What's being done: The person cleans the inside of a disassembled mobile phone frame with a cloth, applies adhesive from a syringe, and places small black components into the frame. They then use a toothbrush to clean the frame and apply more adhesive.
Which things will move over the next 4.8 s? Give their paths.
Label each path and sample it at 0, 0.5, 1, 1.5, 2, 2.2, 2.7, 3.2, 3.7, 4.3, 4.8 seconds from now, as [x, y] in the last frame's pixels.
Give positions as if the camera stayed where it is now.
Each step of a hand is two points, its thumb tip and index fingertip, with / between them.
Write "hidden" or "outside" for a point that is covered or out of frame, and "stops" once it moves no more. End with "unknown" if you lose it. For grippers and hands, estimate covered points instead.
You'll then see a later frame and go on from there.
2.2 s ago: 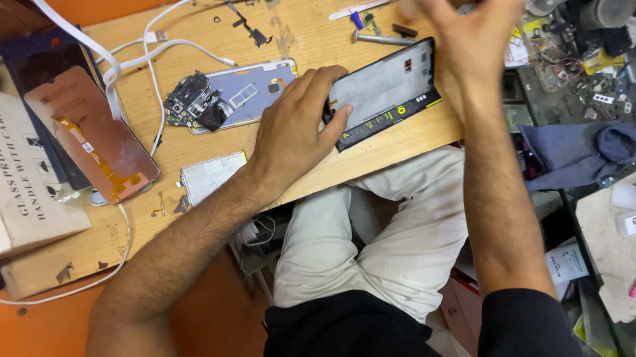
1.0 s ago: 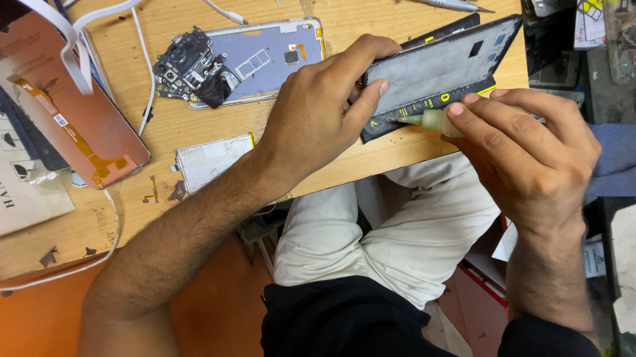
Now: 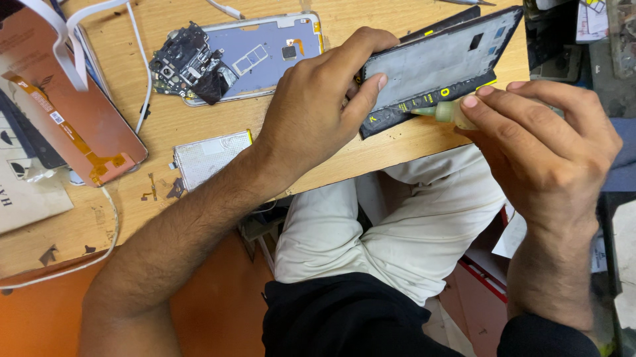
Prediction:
grey phone frame with black rim: [440, 60] [437, 59] [438, 76] [434, 77] [430, 76] [427, 75] stops
small translucent needle-tip bottle: [458, 113] [575, 63] outside outside hidden hidden hidden hidden hidden hidden hidden
small dark rectangular block: outside outside outside outside [556, 3] [482, 83] [397, 108] [392, 121] [389, 126] stops
left hand: [382, 78]/[389, 46] [384, 80]/[388, 44] [388, 94]/[382, 59] [386, 93]/[380, 58] [382, 92]/[380, 60] [381, 93]/[378, 59] stops
right hand: [465, 118]/[467, 99] [552, 87]/[601, 39] outside outside [575, 7]/[574, 1] [495, 84]/[505, 79] [413, 123]/[409, 103] [407, 123]/[409, 113] [402, 129]/[400, 118] [397, 130]/[397, 122] [400, 128]/[401, 117]

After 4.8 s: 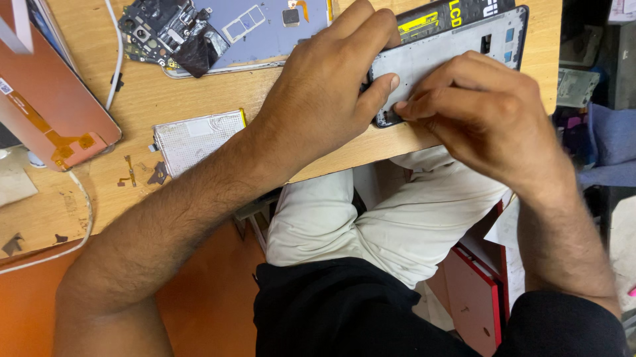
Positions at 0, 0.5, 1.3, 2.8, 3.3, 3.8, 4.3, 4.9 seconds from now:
right hand: [409, 120]/[411, 109] [401, 118]/[404, 114] [398, 121]/[397, 105] [397, 123]/[394, 114] [391, 124]/[386, 118] [394, 126]/[387, 117] [405, 140]/[395, 125] [388, 134]/[384, 121]

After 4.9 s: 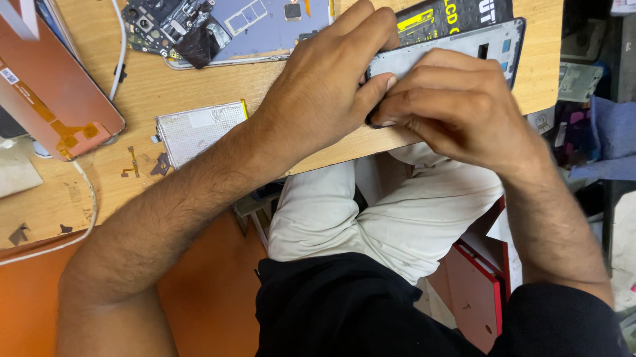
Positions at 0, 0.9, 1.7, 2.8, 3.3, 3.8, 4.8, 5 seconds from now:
grey phone frame with black rim: [447, 47] [441, 53] [483, 13] [437, 6] [427, 12] [427, 14] [421, 21] [420, 23]
left hand: [394, 81]/[388, 42] [393, 82]/[384, 47] [410, 70]/[395, 41] [417, 59]/[416, 5] [411, 56]/outside [414, 58]/outside [408, 57]/outside [408, 57]/outside
right hand: [389, 128]/[384, 115] [413, 126]/[410, 113] [559, 3]/outside [449, 54]/[456, 44] [444, 45]/[445, 49] [440, 53]/[445, 50] [436, 50]/[445, 51] [435, 48]/[443, 50]

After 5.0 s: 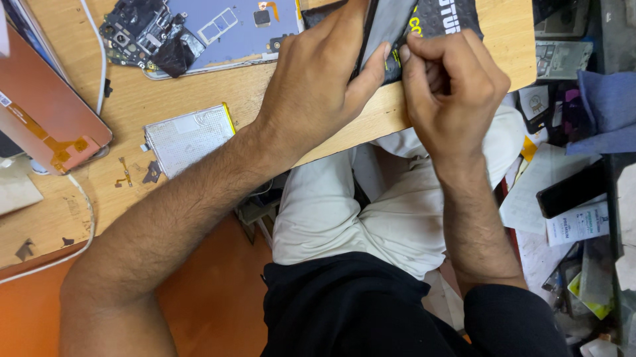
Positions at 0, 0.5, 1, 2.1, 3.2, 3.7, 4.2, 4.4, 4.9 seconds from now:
grey phone frame with black rim: [388, 22] [382, 21] [381, 25] [380, 23] [384, 33] stops
left hand: [381, 55]/outside [378, 52]/outside [379, 47]/[362, 18] [378, 52]/[361, 1] [380, 53]/[363, 23] [387, 54]/[361, 46] [387, 49]/[368, 35] [391, 51]/[370, 39] [384, 53]/[364, 39]
right hand: [407, 44]/[414, 45] [422, 46]/[421, 47] [420, 52]/[413, 48] [420, 42]/[417, 45] [406, 40]/[417, 45] [411, 45]/[417, 48] [410, 47]/[415, 52] stops

